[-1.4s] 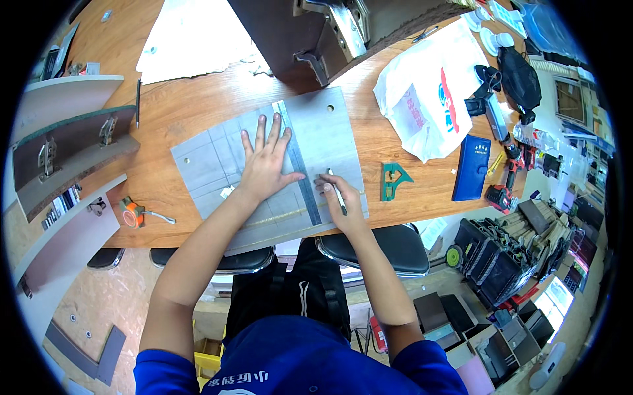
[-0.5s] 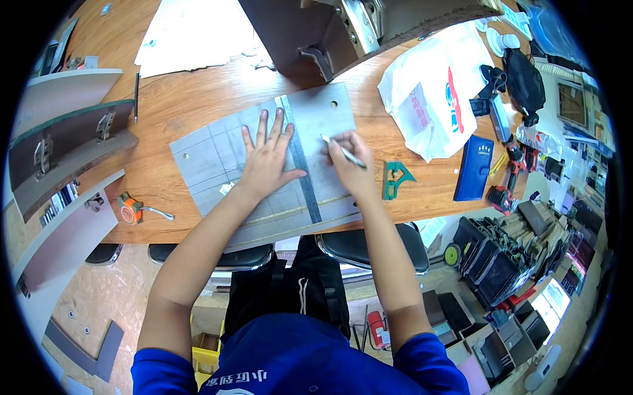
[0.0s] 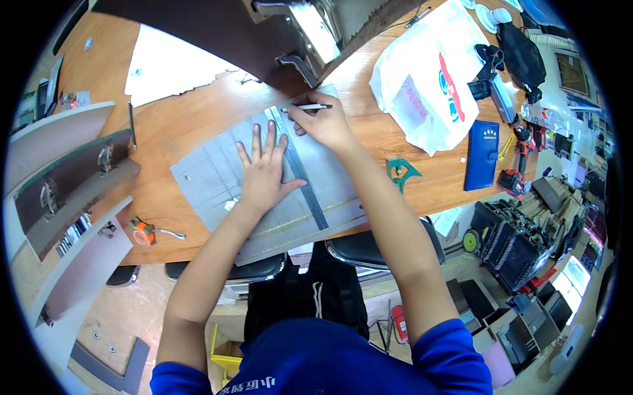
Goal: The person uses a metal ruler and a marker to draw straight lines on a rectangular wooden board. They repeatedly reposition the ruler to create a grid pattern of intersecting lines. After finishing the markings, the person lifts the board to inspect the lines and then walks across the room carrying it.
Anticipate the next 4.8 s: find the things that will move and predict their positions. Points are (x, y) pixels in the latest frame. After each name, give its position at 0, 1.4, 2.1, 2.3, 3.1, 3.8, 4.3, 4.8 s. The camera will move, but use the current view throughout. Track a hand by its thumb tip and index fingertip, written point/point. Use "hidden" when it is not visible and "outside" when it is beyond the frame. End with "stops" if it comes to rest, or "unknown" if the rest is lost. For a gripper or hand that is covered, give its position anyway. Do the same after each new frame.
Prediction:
metal ruler: (298, 168) hidden (296, 169) (296, 169) (296, 168) (291, 164) (286, 181) (298, 177)
white marker pen: (308, 108) (306, 116) (318, 148) (299, 111) (294, 102) (329, 207) (356, 178) (327, 201)
right hand: (289, 108)/(291, 106) (289, 123)/(291, 121) (302, 155)/(303, 153) (287, 118)/(289, 117) (282, 111)/(288, 109) (317, 209)/(318, 188) (338, 180)/(338, 170) (318, 200)/(311, 191)

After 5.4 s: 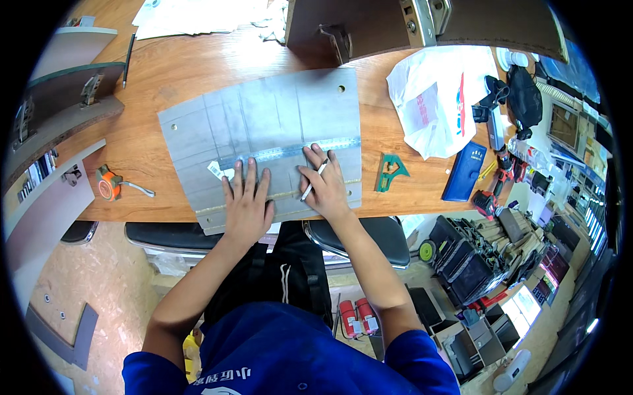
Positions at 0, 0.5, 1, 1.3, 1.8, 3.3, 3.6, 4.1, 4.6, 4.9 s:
left hand: (269, 204)/(266, 172) (273, 202)/(268, 169) (280, 199)/(276, 165) (288, 197)/(286, 163) stops

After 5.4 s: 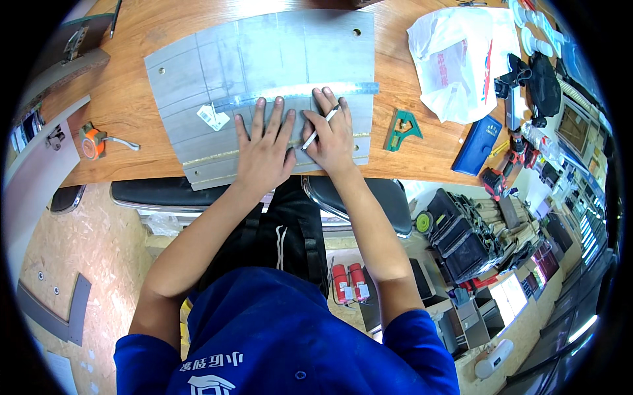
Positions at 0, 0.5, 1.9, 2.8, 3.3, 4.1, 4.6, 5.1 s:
white marker pen: (320, 126) (320, 127) (318, 103) (270, 82) (330, 77) (338, 84) (359, 87) (384, 109)
right hand: (309, 124)/(305, 112) (308, 124)/(306, 112) (304, 95)/(301, 79) (256, 91)/(260, 88) (314, 82)/(320, 82) (324, 87)/(331, 86) (345, 85)/(349, 82) (363, 99)/(386, 91)

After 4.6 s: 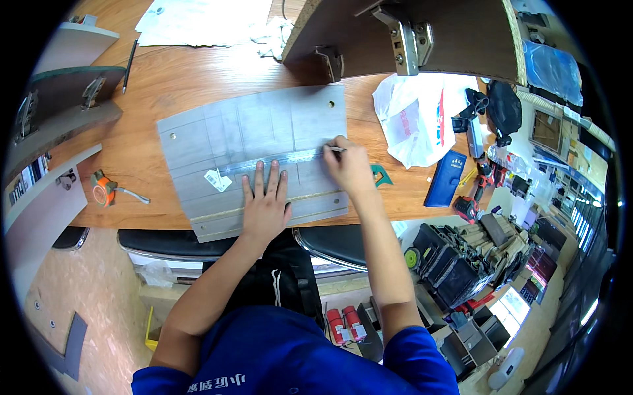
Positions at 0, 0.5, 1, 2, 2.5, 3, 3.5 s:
white marker pen: (335, 149) (358, 164) (349, 165) (347, 166) (342, 163) (341, 163) (352, 165)
left hand: (289, 206)/(283, 173) (285, 205)/(280, 172) (275, 204)/(273, 172) (273, 203)/(270, 174) (267, 201)/(267, 171) (271, 202)/(268, 172) (280, 204)/(277, 174)
right hand: (324, 149)/(327, 146) (339, 158)/(358, 148) (332, 158)/(344, 154) (332, 158)/(342, 156) (330, 155)/(339, 154) (331, 156)/(339, 155) (339, 156)/(346, 154)

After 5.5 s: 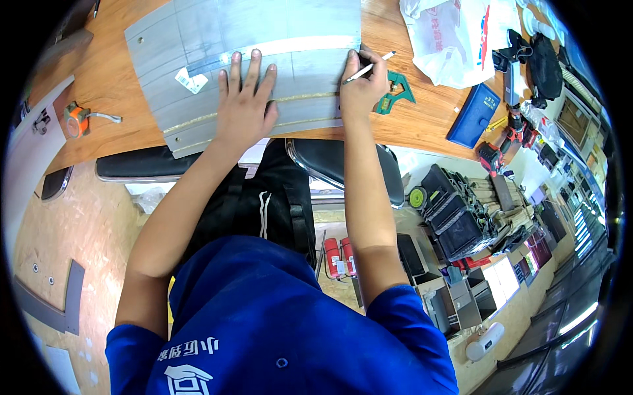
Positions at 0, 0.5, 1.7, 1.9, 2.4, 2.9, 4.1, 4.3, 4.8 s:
metal ruler: (272, 47) (274, 48) (286, 56) (285, 57) (275, 53) (273, 52) (286, 53) stops
white marker pen: (369, 67) (370, 68) (269, 35) (287, 29) (316, 56) (314, 56) (324, 57) stops
small white paper scrap: hidden hidden hidden hidden hidden hidden (200, 155) (131, 136) (78, 73)
left hand: (271, 101)/(274, 66) (272, 103)/(274, 68) (285, 110)/(284, 76) (285, 110)/(285, 76) (247, 101)/(241, 69) (190, 75)/(191, 63) (193, 157)/(193, 151) (130, 144)/(128, 137) (202, 112)/(203, 84)
right hand: (353, 52)/(362, 53) (354, 52)/(363, 53) (249, 38)/(265, 38) (266, 31)/(269, 27) (302, 60)/(297, 49) (301, 59)/(297, 49) (309, 59)/(308, 51) stops

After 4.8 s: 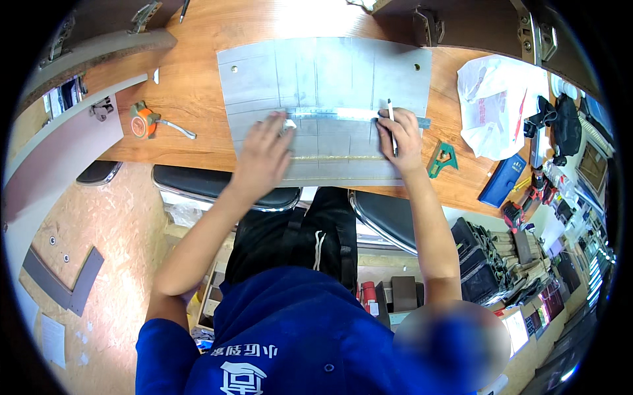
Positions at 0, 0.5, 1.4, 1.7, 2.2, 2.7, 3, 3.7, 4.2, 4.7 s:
metal ruler: (361, 116) (359, 116) (352, 112) (347, 111) (353, 113) (352, 113) (352, 114) (352, 115) (348, 112) (348, 111)
white marker pen: (393, 126) (390, 130) (379, 135) (376, 134) (383, 137) (381, 138) (380, 138) (381, 140) (376, 136) (369, 132)
left hand: (281, 152)/(287, 128) (300, 155)/(302, 127) (314, 155)/(308, 122) (313, 155)/(308, 122) (318, 156)/(313, 123) (316, 158)/(311, 125) (315, 158)/(311, 126) (315, 159)/(311, 127) (310, 156)/(306, 123) (305, 153)/(302, 121)
right hand: (381, 126)/(380, 119) (379, 134)/(377, 123) (372, 139)/(371, 125) (372, 140)/(369, 125) (376, 137)/(373, 125) (375, 139)/(372, 126) (375, 140)/(372, 127) (374, 141)/(371, 130) (370, 140)/(367, 127) (365, 142)/(364, 127)

